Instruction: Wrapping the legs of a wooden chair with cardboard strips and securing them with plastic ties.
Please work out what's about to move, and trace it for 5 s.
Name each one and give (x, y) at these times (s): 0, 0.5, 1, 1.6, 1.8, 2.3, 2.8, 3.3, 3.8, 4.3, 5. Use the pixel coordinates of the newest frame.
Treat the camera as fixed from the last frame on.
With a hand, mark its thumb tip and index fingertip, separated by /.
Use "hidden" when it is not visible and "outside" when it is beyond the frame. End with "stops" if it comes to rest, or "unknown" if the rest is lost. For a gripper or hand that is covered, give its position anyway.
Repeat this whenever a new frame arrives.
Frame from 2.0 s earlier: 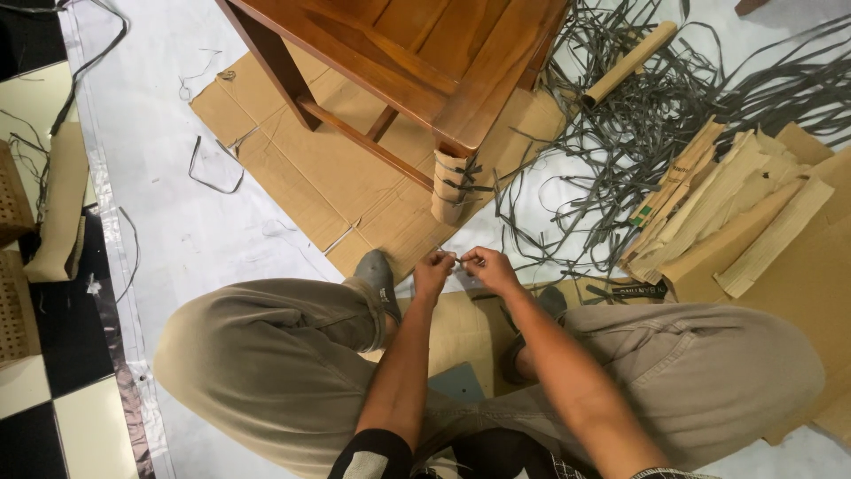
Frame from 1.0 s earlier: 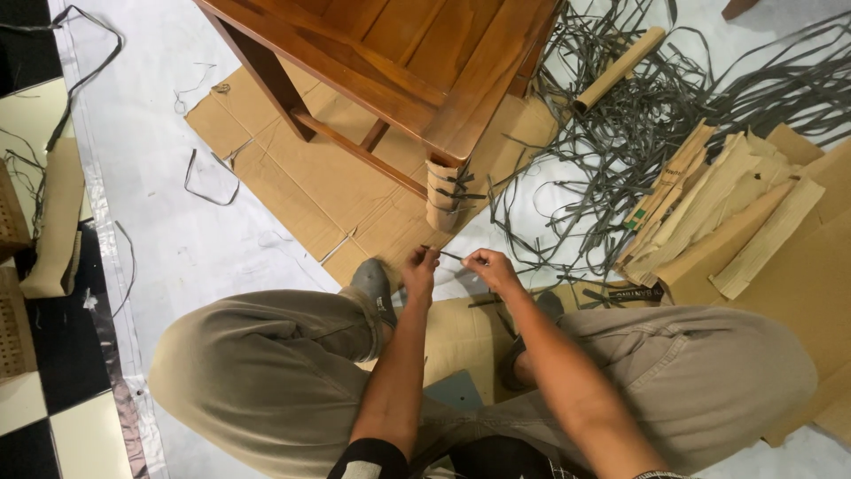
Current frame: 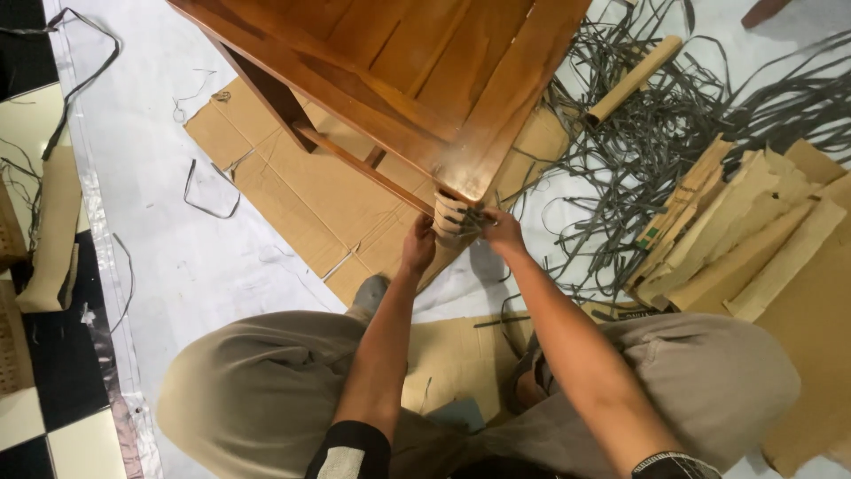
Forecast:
short dark plastic tie: (481, 230) (480, 231) (479, 231) (454, 253) (457, 254) (457, 258) (452, 253) stops
left hand: (433, 231)/(432, 213) (435, 246)/(441, 224) (423, 242)/(421, 243) (448, 245)/(443, 244) (451, 246)/(446, 249) (456, 255)/(451, 256) (456, 256)/(452, 254) (456, 264)/(452, 257) (455, 258)/(450, 257) (452, 250)/(451, 254) (448, 252)/(447, 255)
right hand: (481, 225)/(475, 212) (475, 225)/(471, 215) (479, 232)/(479, 232) (465, 249)/(466, 248) (462, 252)/(463, 251) (461, 253)/(464, 250) (451, 248)/(456, 245) (452, 254)/(454, 249) (462, 260)/(453, 252) (460, 258)/(456, 253) (456, 255)/(460, 256)

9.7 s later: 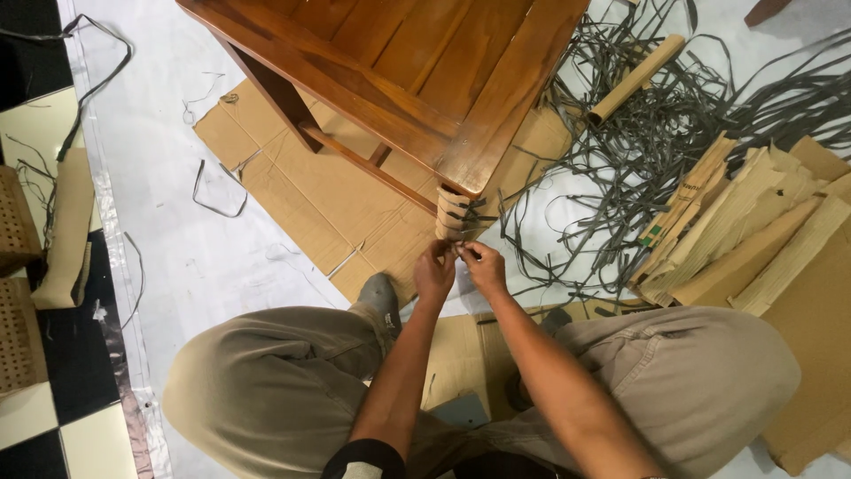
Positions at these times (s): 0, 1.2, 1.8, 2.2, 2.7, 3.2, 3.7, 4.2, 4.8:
left hand: (451, 251)/(449, 248) (454, 246)/(454, 247) (450, 245)/(455, 246) (455, 251)/(455, 246) (455, 252)/(455, 246) (456, 250)/(455, 246) (451, 249)/(449, 246) (451, 249)/(449, 247) (430, 244)/(427, 239)
right hand: (459, 250)/(459, 248) (464, 249)/(462, 245) (463, 251)/(460, 244) (461, 251)/(461, 245) (462, 251)/(459, 246) (463, 250)/(461, 246) (465, 248)/(468, 244) (469, 253)/(472, 246) (483, 250)/(482, 246)

